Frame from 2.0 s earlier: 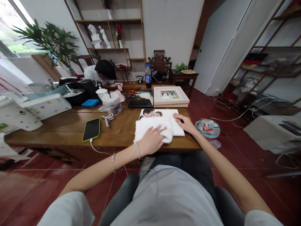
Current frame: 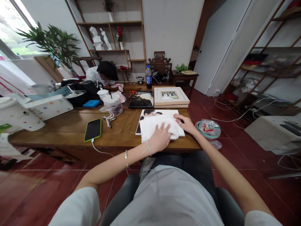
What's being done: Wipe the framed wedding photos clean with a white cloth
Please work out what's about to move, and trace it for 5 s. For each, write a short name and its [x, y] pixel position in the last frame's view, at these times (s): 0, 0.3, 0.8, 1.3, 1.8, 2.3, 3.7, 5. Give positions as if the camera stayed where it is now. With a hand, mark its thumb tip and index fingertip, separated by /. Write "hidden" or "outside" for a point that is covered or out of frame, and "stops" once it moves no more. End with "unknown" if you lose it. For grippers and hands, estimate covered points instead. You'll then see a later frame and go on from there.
white cloth: [158, 127] [163, 131] [160, 117] [163, 129] [167, 109] [145, 111] [146, 118] [143, 135]
white wedding photo panel: [160, 116] [160, 117] [160, 125] [160, 117] [161, 125] [160, 122] [161, 124] [160, 122]
left hand: [169, 138]/[170, 135] [175, 144]/[176, 139] [172, 124]/[173, 121] [173, 142]/[174, 138] [179, 112]/[175, 113] [154, 115]/[153, 115] [150, 126]/[154, 127] [148, 147]/[152, 150]

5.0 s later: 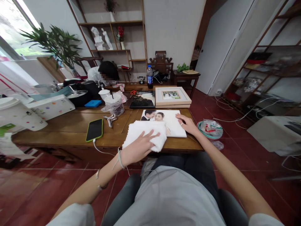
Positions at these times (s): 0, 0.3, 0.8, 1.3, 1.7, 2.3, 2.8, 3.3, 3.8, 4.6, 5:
white cloth: [145, 135] [151, 118] [152, 116] [155, 123] [160, 116] [163, 124] [164, 125] [161, 125] [167, 111] [142, 118] [158, 131]
left hand: [150, 148]/[154, 150] [157, 127]/[160, 128] [156, 125]/[159, 126] [160, 131]/[164, 133] [169, 124]/[172, 122] [170, 134]/[175, 132] [174, 135]/[176, 132] [169, 135]/[172, 133] [178, 115]/[177, 116] [150, 126]/[153, 124] [169, 141]/[170, 138]

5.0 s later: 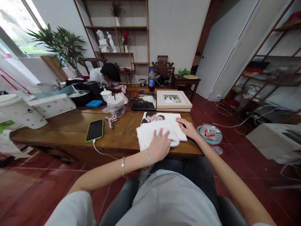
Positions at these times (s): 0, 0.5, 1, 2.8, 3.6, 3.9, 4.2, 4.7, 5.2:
white cloth: [158, 134] [164, 126] [161, 127] [143, 113] [149, 117] [154, 120] [161, 138] [155, 117] [148, 128]
white wedding photo panel: [163, 121] [162, 125] [162, 125] [162, 126] [163, 127] [163, 128] [162, 122] [163, 128] [165, 126]
left hand: [169, 145]/[170, 142] [178, 130]/[176, 127] [172, 135]/[173, 133] [152, 118]/[152, 117] [158, 124]/[158, 123] [164, 129]/[164, 129] [171, 153]/[173, 151] [166, 124]/[167, 122] [156, 140]/[158, 137]

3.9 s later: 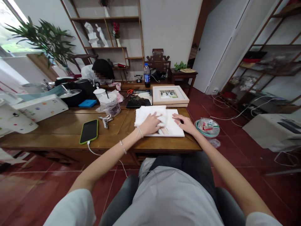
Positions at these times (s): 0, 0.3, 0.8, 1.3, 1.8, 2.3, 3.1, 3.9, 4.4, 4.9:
white cloth: [151, 117] [158, 135] [152, 114] [145, 126] [158, 117] [161, 126] [139, 119] [138, 121] [147, 129] [147, 129]
white wedding photo panel: [161, 125] [159, 119] [161, 125] [162, 123] [160, 125] [159, 121] [160, 123] [174, 124] [202, 119] [157, 116]
left hand: [161, 126]/[161, 125] [169, 150]/[171, 147] [163, 121]/[165, 118] [153, 137]/[156, 135] [170, 125]/[170, 122] [172, 133]/[173, 130] [147, 128]/[150, 125] [143, 132]/[147, 131] [150, 142]/[152, 138] [140, 135]/[142, 126]
right hand: [175, 121]/[172, 119] [176, 121]/[172, 119] [175, 121]/[172, 119] [175, 121]/[171, 118] [177, 121]/[172, 116] [177, 121]/[172, 118] [176, 120]/[177, 111] [192, 125]/[193, 119] [225, 115]/[221, 108] [176, 102]/[173, 99]

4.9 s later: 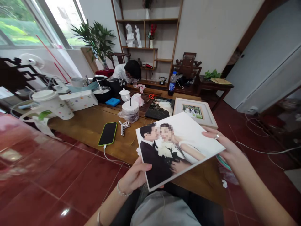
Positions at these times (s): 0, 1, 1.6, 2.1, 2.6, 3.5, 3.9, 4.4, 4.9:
white wedding photo panel: [176, 146] [169, 100] [166, 98] [163, 99] [162, 96] [160, 97] [161, 97] [160, 98] [158, 104]
dark wedding photo panel: [160, 109] [160, 109] [160, 109] [160, 109] [160, 109] [153, 113] [155, 116] [151, 121] [147, 136]
left hand: [153, 168]/[157, 155] [163, 112]/[163, 109] [158, 110]/[159, 108] [156, 115]/[155, 113] [156, 119]/[155, 117] [157, 117]/[157, 115] [155, 121]/[154, 118] [149, 133]/[148, 130] [140, 154]/[137, 147]
right hand: [203, 133]/[198, 127] [180, 115]/[182, 110] [163, 111]/[166, 110] [164, 108]/[167, 107] [164, 107]/[167, 104] [162, 106]/[165, 104] [162, 105]/[165, 102] [162, 107]/[164, 104] [158, 114]/[160, 111]

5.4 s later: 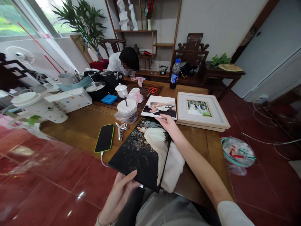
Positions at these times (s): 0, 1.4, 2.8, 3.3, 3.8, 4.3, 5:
white cloth: [174, 167] [174, 167] hidden [144, 152] stops
dark wedding photo panel: [143, 151] [132, 166] [225, 175] [205, 171] [191, 165] [186, 162] [186, 162]
left hand: [138, 172]/[135, 159] [98, 175]/[103, 159] unknown
right hand: [160, 115]/[162, 112] [175, 132]/[170, 135] [273, 197]/[270, 189] [237, 180]/[233, 172] [219, 175]/[217, 169] [226, 134]/[231, 129] [228, 150]/[230, 139]

